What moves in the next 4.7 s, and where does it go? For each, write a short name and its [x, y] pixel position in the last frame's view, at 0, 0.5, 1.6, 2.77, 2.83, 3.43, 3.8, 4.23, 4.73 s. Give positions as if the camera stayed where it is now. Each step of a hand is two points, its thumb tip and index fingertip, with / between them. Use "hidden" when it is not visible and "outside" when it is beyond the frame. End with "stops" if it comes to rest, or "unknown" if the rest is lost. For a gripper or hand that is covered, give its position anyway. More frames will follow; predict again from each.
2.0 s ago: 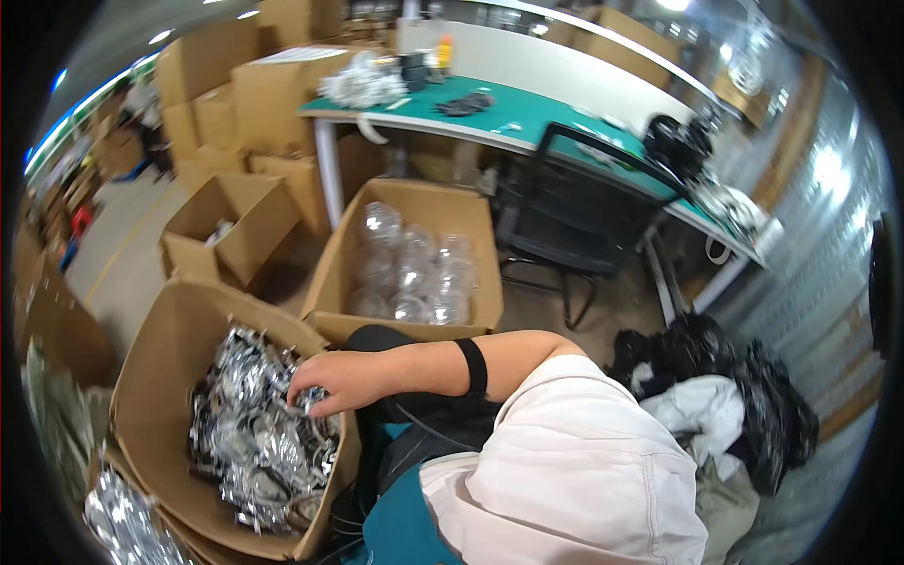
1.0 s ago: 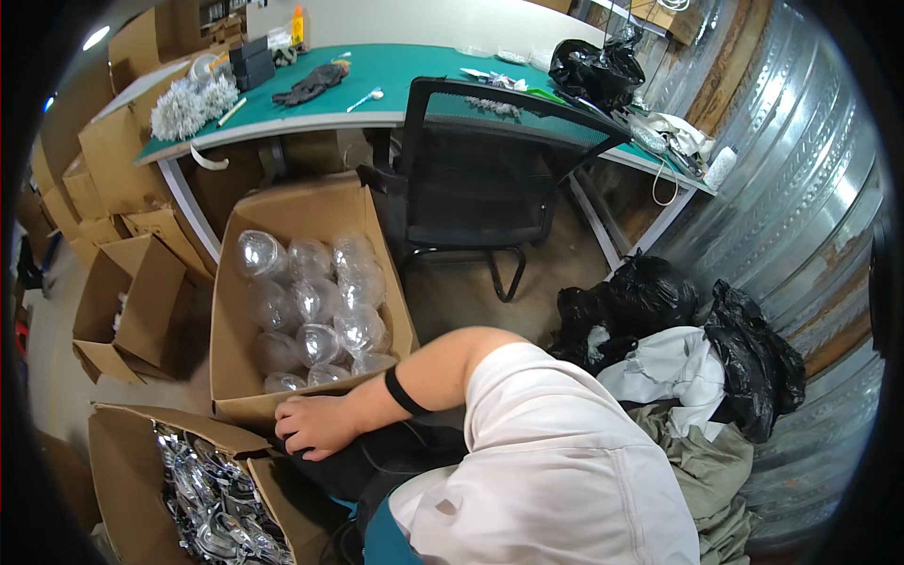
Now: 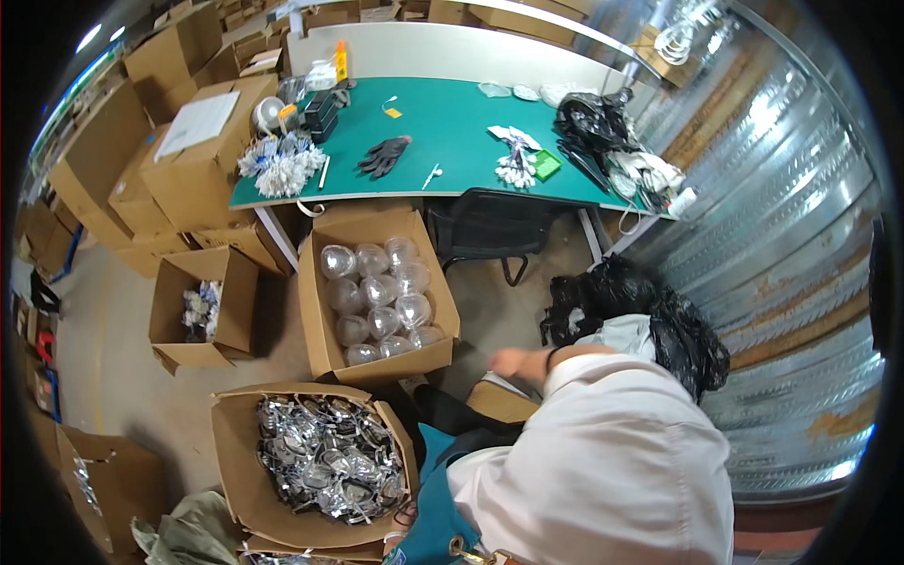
white cloth: [647, 171] [647, 171] [647, 171] [622, 137] [615, 140] [611, 166] stops
black pouch with white label: hidden hidden [656, 147] [656, 147] [656, 147] [638, 154] [639, 150] [647, 144] [655, 157]
left hand: [401, 501]/[396, 500] [379, 484]/[373, 482] [447, 217]/[447, 231] [427, 248]/[411, 244] [427, 243]/[411, 242] [422, 218]/[420, 237] [421, 219]/[413, 239] [425, 217]/[422, 238] [426, 216]/[423, 236]
right hand: [492, 372]/[490, 371] [574, 347]/[577, 347] [642, 238]/[643, 239] [614, 153]/[617, 143] [613, 151]/[613, 145] [639, 168]/[649, 169] [641, 164]/[643, 161] [643, 158]/[647, 151] [651, 164]/[657, 171]

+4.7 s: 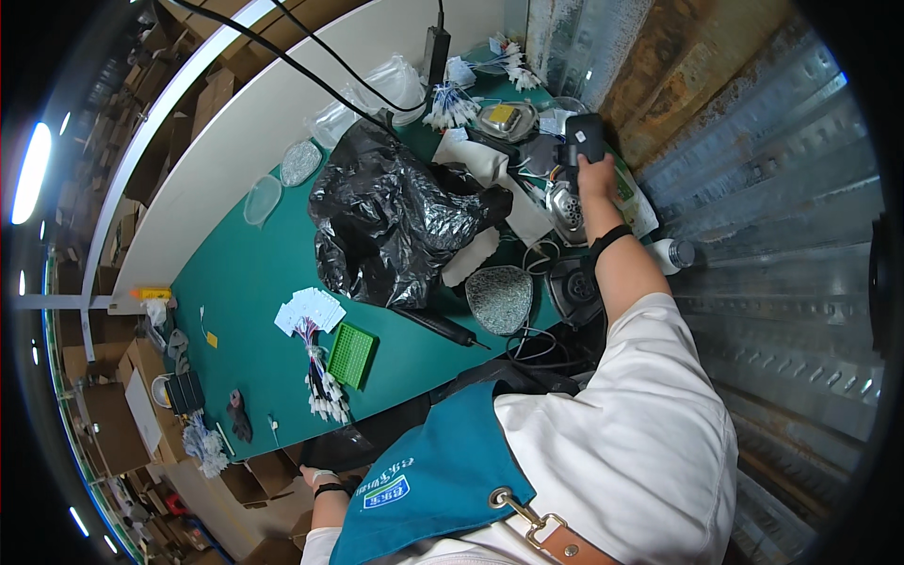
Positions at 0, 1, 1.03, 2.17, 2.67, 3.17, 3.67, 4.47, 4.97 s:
bundle of wired LED boards: [314, 345] [314, 345] [314, 345] [314, 345] [314, 345] [323, 332] [304, 339] [307, 528] [309, 539]
chrome lamp housing with yellow label: [506, 120] [514, 108] [518, 110] [562, 200] [539, 237] stops
left hand: [300, 464]/[313, 462] [303, 457]/[315, 447] [302, 457]/[314, 446] [308, 441]/[320, 439] [310, 457]/[325, 447] [438, 529]/[431, 526] [437, 537]/[440, 535] [318, 528]/[267, 518] [316, 536]/[267, 532]
right hand: [578, 155]/[598, 158] [522, 135]/[530, 132] [527, 140]/[533, 139] [552, 192]/[551, 194] [484, 246]/[484, 239] [312, 334]/[319, 319] [297, 322]/[296, 318] [332, 522]/[332, 518] [338, 533]/[330, 524]

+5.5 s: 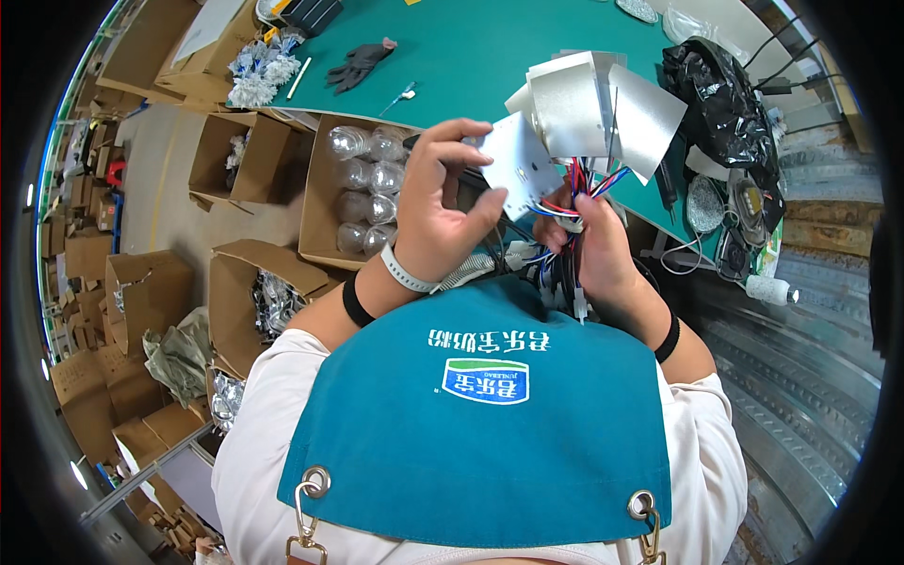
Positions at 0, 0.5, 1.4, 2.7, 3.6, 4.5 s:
bundle of wired LED boards: [576, 167] [575, 161] [582, 166] [586, 160] [595, 175] [606, 231]
left hand: [512, 205]/[482, 143] [507, 138]/[505, 101] [517, 130]/[531, 120] [512, 129]/[520, 123] [521, 142]/[528, 137] [553, 209]/[536, 207]
right hand: [581, 195]/[561, 200] [585, 186]/[557, 207] [590, 195]/[583, 233] [594, 199]/[583, 222] [597, 226]/[582, 242] [602, 325]/[593, 351]

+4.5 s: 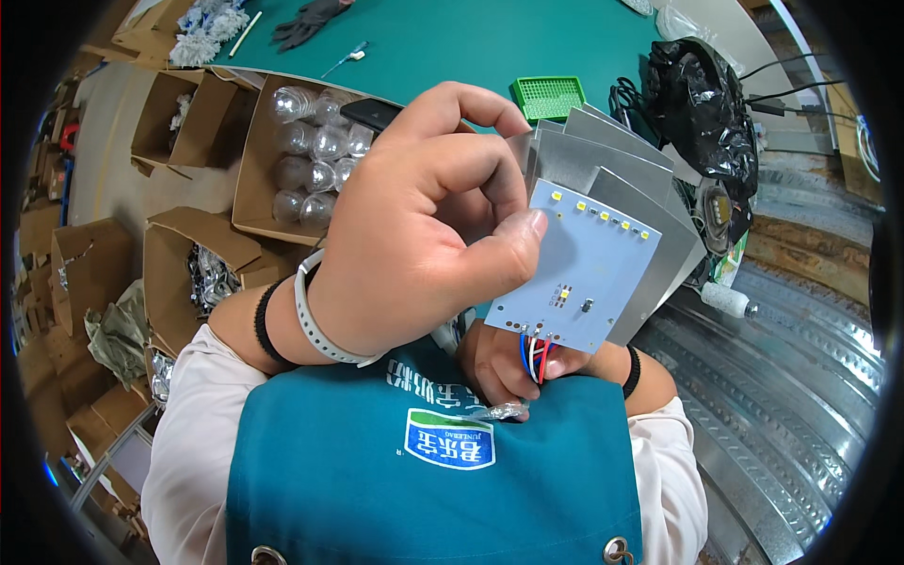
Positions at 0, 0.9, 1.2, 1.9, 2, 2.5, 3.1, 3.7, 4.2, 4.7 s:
bundle of wired LED boards: [579, 261] [586, 258] [579, 247] [596, 151] [571, 127] [510, 198] [503, 217] [501, 198] [496, 208] [493, 214]
left hand: [512, 229]/[487, 225] [525, 236]/[498, 231] [520, 223]/[493, 218] [503, 188]/[502, 93] [511, 182]/[499, 76] [414, 135]/[483, 91] [429, 132]/[485, 108] [418, 108]/[460, 90] [366, 115]/[417, 101] [351, 118]/[420, 99]
right hand: [556, 372]/[542, 394] [567, 359]/[551, 386] [566, 354]/[551, 377] [549, 165]/[558, 152] [539, 182]/[562, 153] [506, 271]/[531, 235] [471, 313]/[502, 259] [529, 252]/[500, 229] [512, 259]/[474, 228] [510, 272]/[473, 240]

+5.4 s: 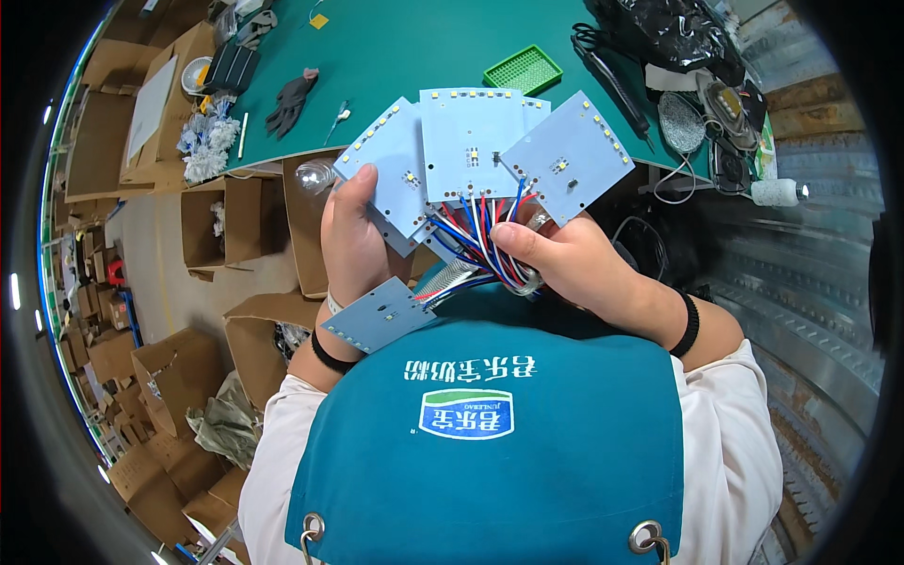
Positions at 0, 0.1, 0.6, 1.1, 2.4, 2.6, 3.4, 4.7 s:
bundle of wired LED boards: [469, 198] [468, 198] [468, 198] [478, 198] [488, 198] [480, 201] [464, 209] [726, 52]
left hand: [358, 163]/[392, 137] [359, 163]/[391, 136] [359, 165]/[388, 141] [374, 166]/[397, 134] [385, 168]/[404, 125] [383, 172]/[403, 126] [374, 170]/[412, 124] [373, 301]/[376, 296]
right hand: [492, 226]/[469, 209] [491, 227]/[468, 206] [489, 229]/[467, 204] [506, 223]/[484, 201] [524, 221]/[498, 216] [514, 242]/[493, 223] [520, 286]/[496, 267] [743, 61]/[756, 63]

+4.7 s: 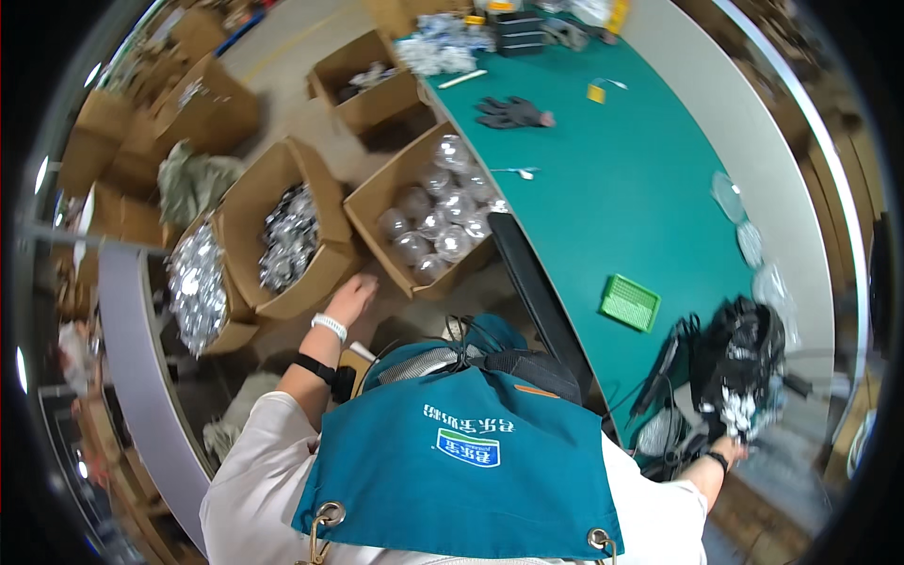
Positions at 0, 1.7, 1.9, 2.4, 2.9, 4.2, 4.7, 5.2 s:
cardboard box of chrome lamp parts: [285, 233] [285, 233] [285, 233] [277, 239] [274, 256] [296, 255] [297, 255] [298, 235]
left hand: [375, 290]/[379, 287] [252, 347]/[256, 349] [246, 351]/[253, 354] [249, 301]/[245, 301] [239, 306]/[235, 295] [360, 314]/[365, 305] [364, 329]/[369, 320] unknown
right hand: [741, 430]/[747, 438] [346, 218]/[353, 213] [339, 228]/[346, 221] [342, 222]/[347, 219] [322, 220]/[323, 220] [325, 222]/[327, 217] [323, 213]/[326, 211] [333, 202]/[339, 202]

